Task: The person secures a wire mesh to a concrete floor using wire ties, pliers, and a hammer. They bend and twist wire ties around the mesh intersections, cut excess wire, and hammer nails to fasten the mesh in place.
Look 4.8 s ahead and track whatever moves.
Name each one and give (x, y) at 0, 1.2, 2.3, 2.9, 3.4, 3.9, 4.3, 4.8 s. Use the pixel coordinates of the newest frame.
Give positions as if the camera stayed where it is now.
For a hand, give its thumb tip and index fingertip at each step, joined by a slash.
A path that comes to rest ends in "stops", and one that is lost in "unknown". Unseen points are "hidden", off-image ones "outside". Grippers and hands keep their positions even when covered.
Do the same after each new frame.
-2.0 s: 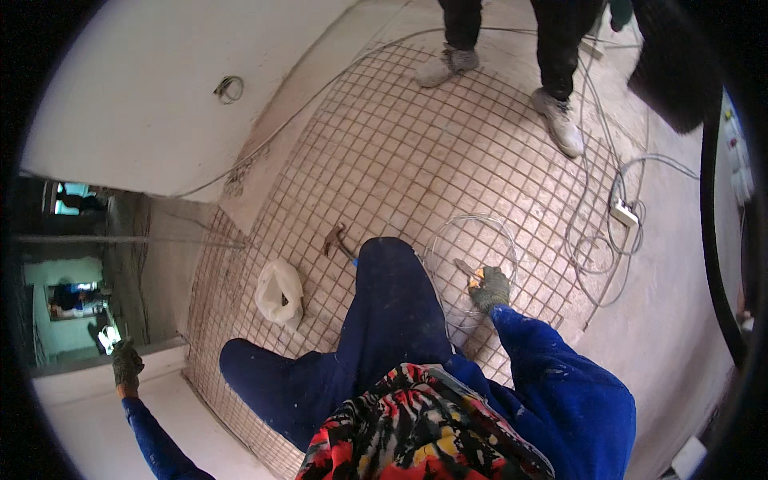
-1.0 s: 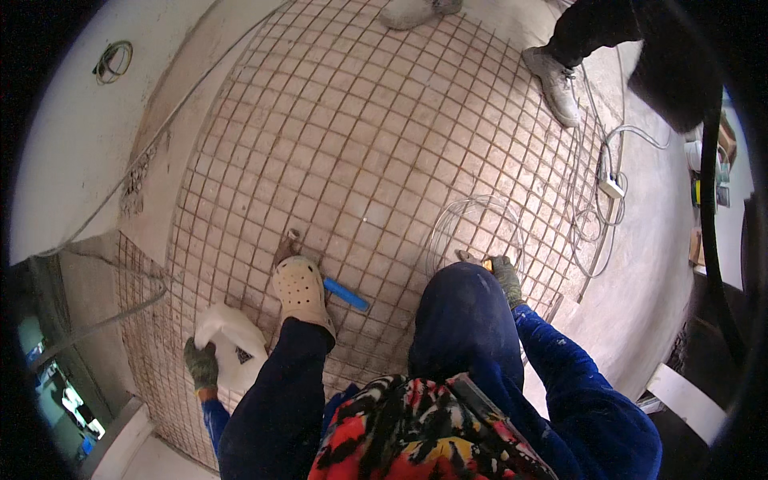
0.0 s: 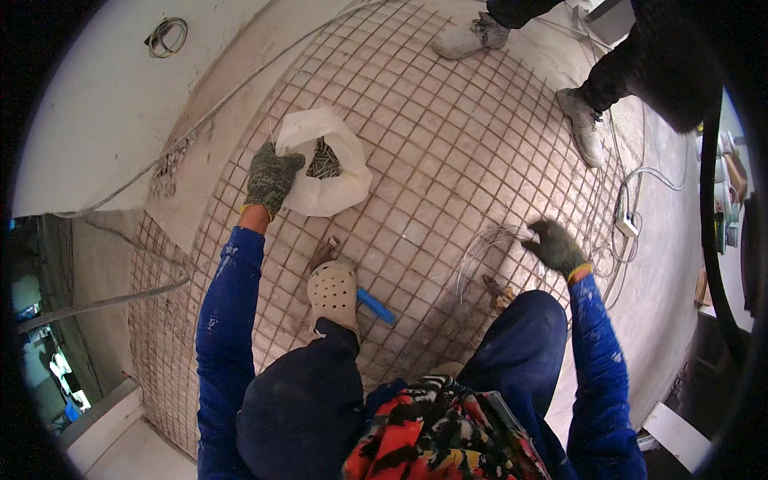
claw hammer with blue grip: (358, 292) (358, 292) (358, 292) (342, 273) (373, 225) (444, 251) stops
white plastic bag of nails: (320, 162) (329, 146) stops
coil of thin tie wire: (498, 264) hidden (516, 273) stops
small metal nail: hidden hidden hidden hidden (337, 181) (487, 129) (485, 123) (483, 116)
left hand: (302, 157)/(290, 154) (279, 209)/(282, 200) (328, 235)/(329, 222) (278, 237)/(279, 223) (310, 192)/(319, 173) (452, 127)/(456, 117) (463, 119)/(460, 118) (470, 115)/(467, 110)
right hand: (519, 243)/(524, 234) (325, 145)/(331, 140) (339, 235)/(328, 232) (352, 295)/(357, 277) (363, 250)/(367, 245) (431, 263)/(433, 271) stops

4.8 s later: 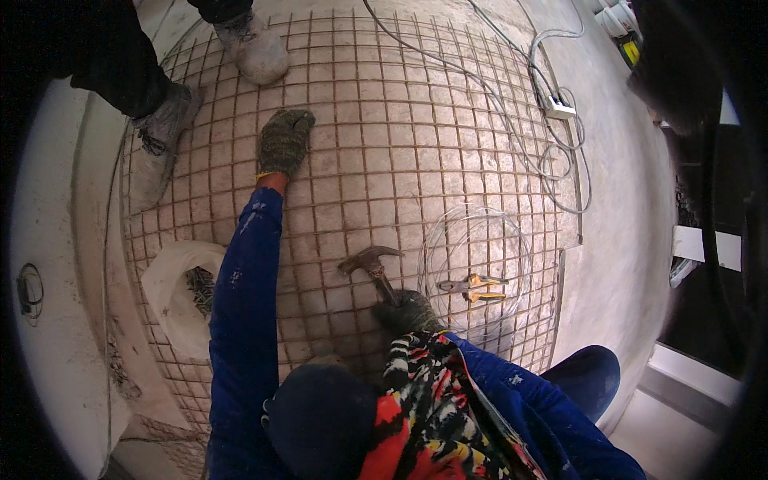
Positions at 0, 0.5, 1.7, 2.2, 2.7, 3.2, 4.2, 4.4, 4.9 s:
claw hammer with blue grip: (385, 288) (374, 262) (359, 144) (347, 136) (324, 126) (332, 131) (352, 129) (347, 129) (339, 136)
left hand: (309, 120)/(305, 115) (316, 123)/(306, 119) (284, 128)/(277, 116) (295, 130)/(290, 117) (286, 127)/(282, 115) (286, 131)/(272, 115) (309, 124)/(270, 114) stops
right hand: (376, 307)/(386, 308) (371, 279)/(378, 277) (367, 187)/(365, 177) (362, 174)/(352, 160) (345, 170)/(337, 154) (336, 160)/(348, 157) (356, 185)/(352, 165) (356, 182)/(349, 158) (351, 178)/(345, 164)

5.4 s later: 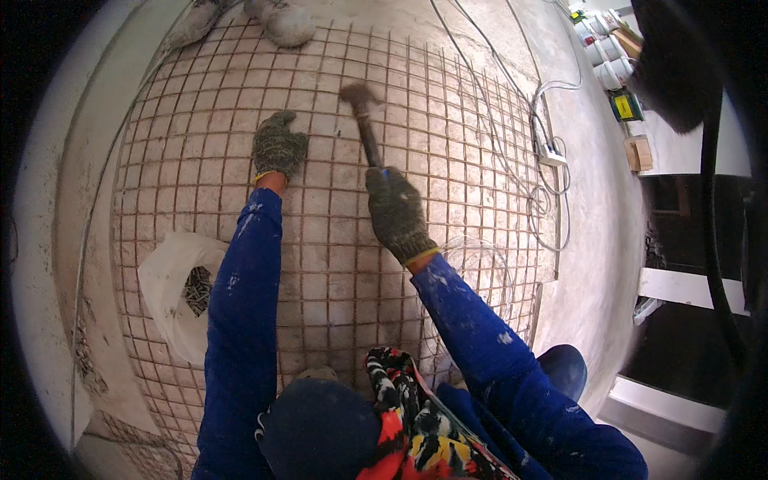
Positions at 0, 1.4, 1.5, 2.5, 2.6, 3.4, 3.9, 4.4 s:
claw hammer with blue grip: (371, 149) (370, 163) (370, 157) (361, 149) (404, 124) (368, 154) (404, 135) (383, 152)
left hand: (300, 136)/(289, 116) (280, 150)/(266, 145) stops
right hand: (370, 188)/(365, 173) (374, 187)/(366, 175) (378, 184)/(369, 170) (365, 187)/(362, 181) (379, 186)/(376, 184) (369, 186)/(367, 179) (394, 175)/(391, 168) (380, 183)/(383, 189)

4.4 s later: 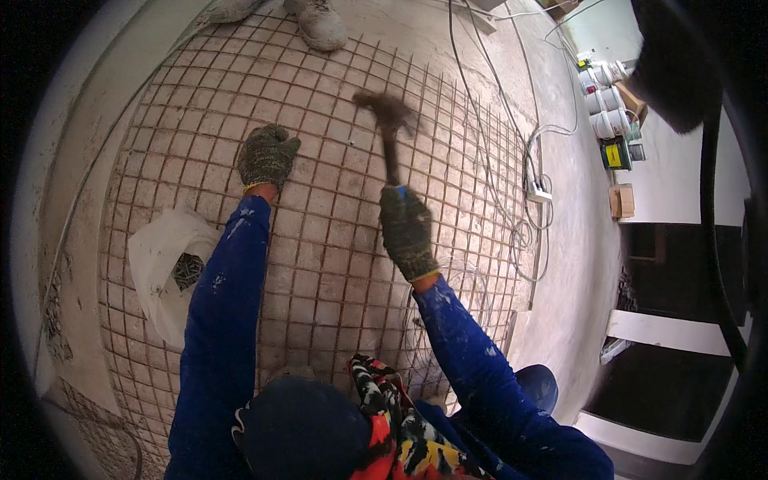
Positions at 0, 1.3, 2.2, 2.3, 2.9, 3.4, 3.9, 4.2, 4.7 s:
claw hammer with blue grip: (392, 166) (379, 183) (412, 169) (376, 174) (400, 161) (388, 174) (385, 240) (394, 280) (387, 279)
white plastic bag of nails: (172, 274) (172, 274) (172, 274) (172, 274) (172, 274) (172, 274) (172, 274) (172, 274) (164, 297)
left hand: (294, 145)/(281, 138) (295, 141)/(281, 138) (296, 144)/(282, 136) (295, 145)/(282, 136) (296, 143)/(281, 136) (295, 143)/(281, 135) (293, 146)/(277, 138) (217, 228)/(194, 212) (131, 312)/(122, 320)
right hand: (386, 194)/(386, 200) (372, 196)/(382, 199) (385, 201)/(382, 195) (375, 202)/(372, 192) (393, 200)/(391, 188) (380, 213)/(386, 202) (389, 280)/(386, 267) (382, 313)/(385, 319) (371, 307)/(386, 319)

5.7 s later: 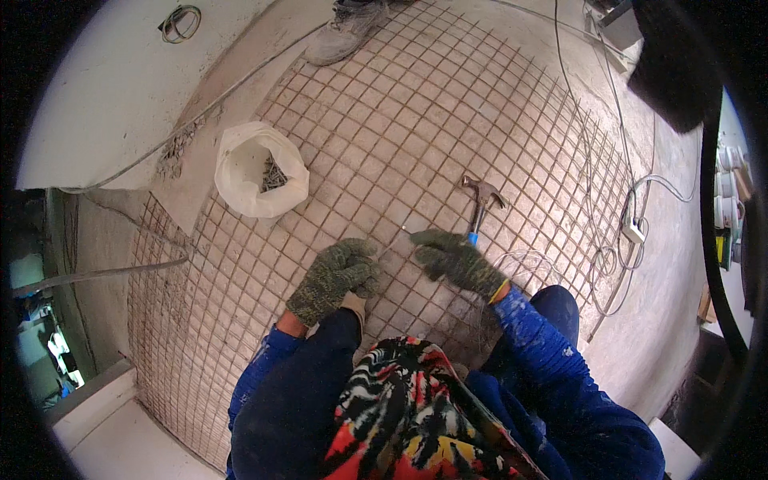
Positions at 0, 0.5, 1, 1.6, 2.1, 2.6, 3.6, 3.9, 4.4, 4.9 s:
small metal nail: hidden hidden hidden hidden hidden hidden (344, 223) (389, 229) hidden hidden
left hand: (366, 267)/(368, 251) (355, 268)/(360, 259) (292, 215)/(292, 209) (279, 176)/(272, 171) (286, 174)/(277, 168) (282, 180)/(272, 174) (327, 223)/(327, 221) (368, 238)/(368, 233) (358, 226)/(351, 209) (369, 218)/(377, 202)
right hand: (425, 254)/(422, 262) (431, 247)/(433, 246) (458, 234)/(463, 237) (459, 233)/(461, 236) (458, 233)/(462, 236) (458, 235)/(463, 236) (413, 237)/(405, 234) (400, 232)/(392, 232) (413, 234)/(408, 237) (437, 234)/(449, 232)

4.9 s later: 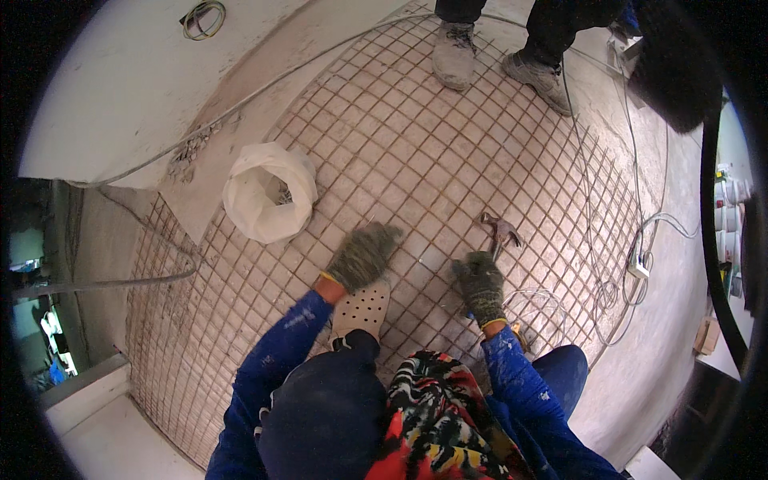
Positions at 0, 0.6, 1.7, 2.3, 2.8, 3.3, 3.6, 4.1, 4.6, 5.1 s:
claw hammer with blue grip: (492, 256) (493, 269) (357, 76) (355, 79) (455, 241) (402, 183) (358, 81) (362, 55) (377, 47) (395, 25)
left hand: (387, 249)/(397, 233) (325, 76)/(321, 75) (336, 77)/(333, 78) (338, 77)/(334, 79) (357, 106)/(348, 101) (365, 237)/(361, 229) (369, 240)/(366, 226) (372, 249)/(372, 235) (371, 244)/(372, 234) (370, 238)/(365, 231)
right hand: (453, 269)/(464, 267) (473, 284)/(488, 289) (368, 111)/(362, 93) (365, 104)/(362, 94) (447, 271)/(448, 257) (409, 228)/(405, 208) (371, 119)/(364, 102) (361, 102)/(358, 88) (368, 94)/(366, 84) (362, 91)/(360, 74)

